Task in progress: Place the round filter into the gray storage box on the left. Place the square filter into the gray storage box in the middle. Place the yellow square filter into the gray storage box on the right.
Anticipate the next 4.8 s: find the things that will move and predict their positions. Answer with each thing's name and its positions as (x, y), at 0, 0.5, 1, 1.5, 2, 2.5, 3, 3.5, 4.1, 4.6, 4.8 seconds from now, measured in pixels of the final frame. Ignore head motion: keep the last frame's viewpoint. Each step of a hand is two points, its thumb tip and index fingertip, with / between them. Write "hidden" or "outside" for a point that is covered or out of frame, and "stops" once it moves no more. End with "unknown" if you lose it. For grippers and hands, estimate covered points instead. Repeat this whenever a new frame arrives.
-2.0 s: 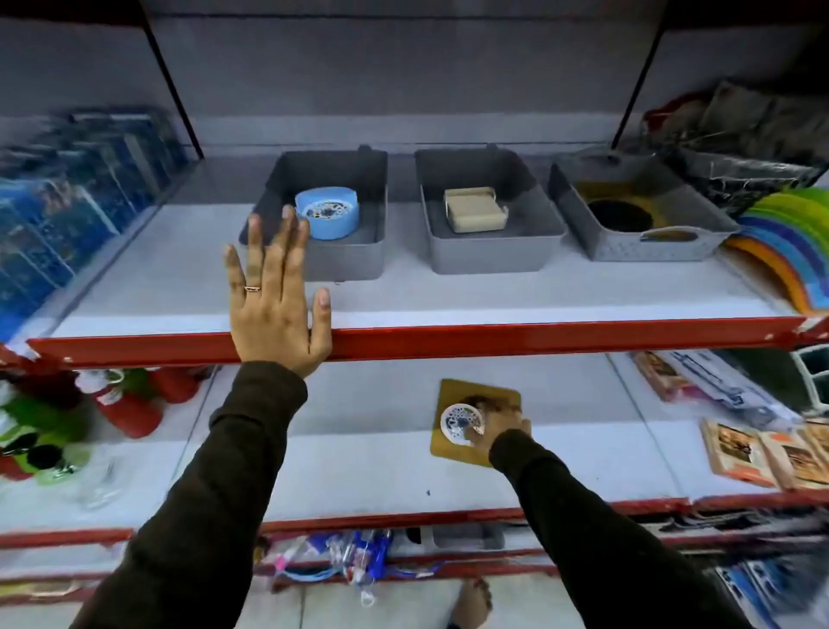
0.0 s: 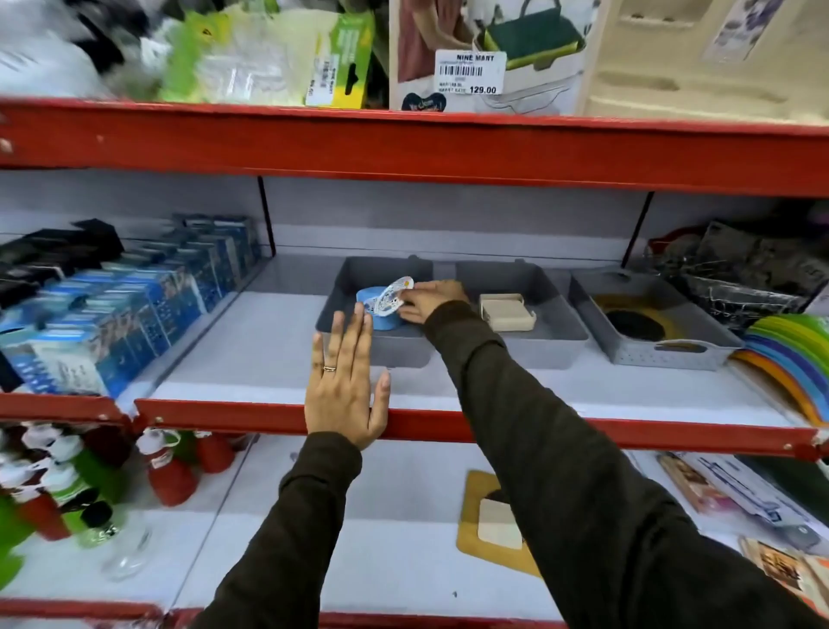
beige square filter: (500, 523) (500, 523) (500, 523) (503, 520) (501, 527) (479, 490) (510, 371) (512, 303) (518, 309) stops
left hand: (385, 370)/(361, 316) (384, 370)/(362, 316) (384, 369)/(361, 315) (389, 367)/(362, 314) (391, 368)/(363, 314) (391, 372)/(364, 317) (390, 371)/(363, 316) (391, 371)/(362, 318) (394, 379)/(385, 333) (477, 511)/(469, 472) (470, 530)/(449, 503)
right hand: (402, 297)/(400, 298) (435, 297)/(434, 290) (515, 513)/(509, 525) (520, 547)/(520, 511) (510, 539)/(513, 510) (504, 512)/(500, 500) (544, 397)/(539, 381) (535, 297)/(536, 295) (581, 364)/(575, 363) (564, 538)/(558, 532) (551, 560)/(554, 561)

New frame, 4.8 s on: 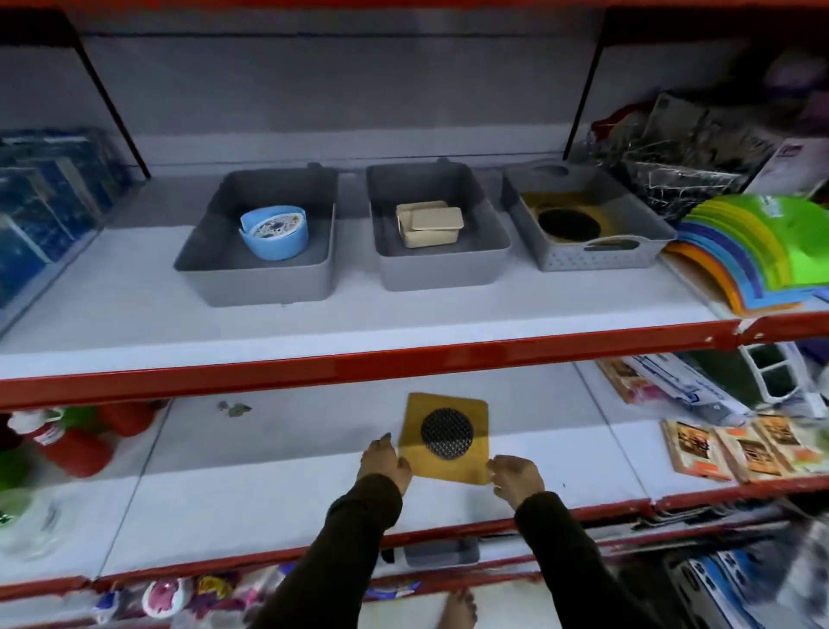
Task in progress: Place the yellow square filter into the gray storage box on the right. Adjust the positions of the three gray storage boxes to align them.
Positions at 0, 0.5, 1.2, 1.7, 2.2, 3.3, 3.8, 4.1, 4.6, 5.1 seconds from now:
yellow square filter with black mesh: (446, 437) (452, 452) (597, 464) (651, 232) (592, 212) (571, 223) stops
left hand: (403, 455)/(384, 431) (401, 474)/(407, 470) (491, 482)/(490, 463) (587, 253)/(569, 241) (560, 200)/(555, 223) (444, 200)/(432, 169) (273, 229)/(275, 216) (264, 238)/(267, 227) (250, 207)/(247, 212) (278, 190)/(258, 167)
right hand: (485, 470)/(487, 470) (494, 492)/(490, 482) (714, 567)/(691, 507) (765, 274)/(759, 260) (667, 221)/(668, 211) (491, 178)/(489, 157) (299, 214)/(282, 204) (283, 226)/(278, 220) (269, 206)/(264, 209) (353, 173)/(342, 156)

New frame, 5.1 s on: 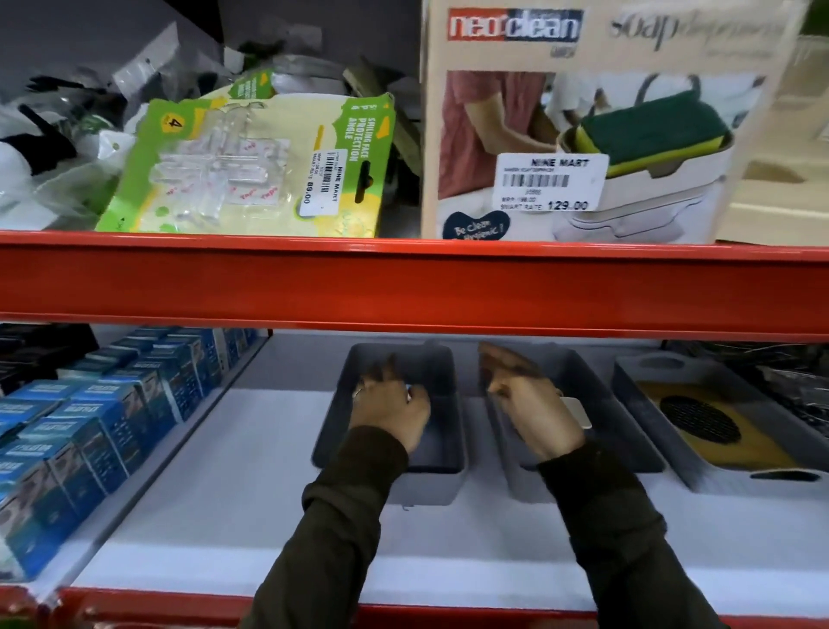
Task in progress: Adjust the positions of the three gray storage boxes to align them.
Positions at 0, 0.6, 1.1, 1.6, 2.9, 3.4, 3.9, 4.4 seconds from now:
beige square filter: (576, 412) (551, 405) (555, 410) (558, 410) (585, 447) stops
plain gray storage box: (576, 425) (576, 425) (576, 425) (576, 425) (576, 425) (605, 448) (672, 523) (705, 561)
gray perforated storage box with handles: (712, 425) (712, 425) (712, 425) (712, 425) (712, 425) (765, 445) outside outside
left hand: (418, 387)/(395, 359) (579, 446)/(560, 432) (559, 431)/(537, 417) (564, 433)/(532, 413) (745, 422)/(704, 402) (692, 475)/(656, 497) (800, 556)/(736, 558) (592, 527)/(543, 452)
right hand: (491, 376)/(477, 356) (572, 436)/(554, 428) (575, 413)/(559, 408) (594, 413)/(572, 404) (795, 443)/(758, 454) (784, 496)/(765, 508) outside outside/(760, 558)

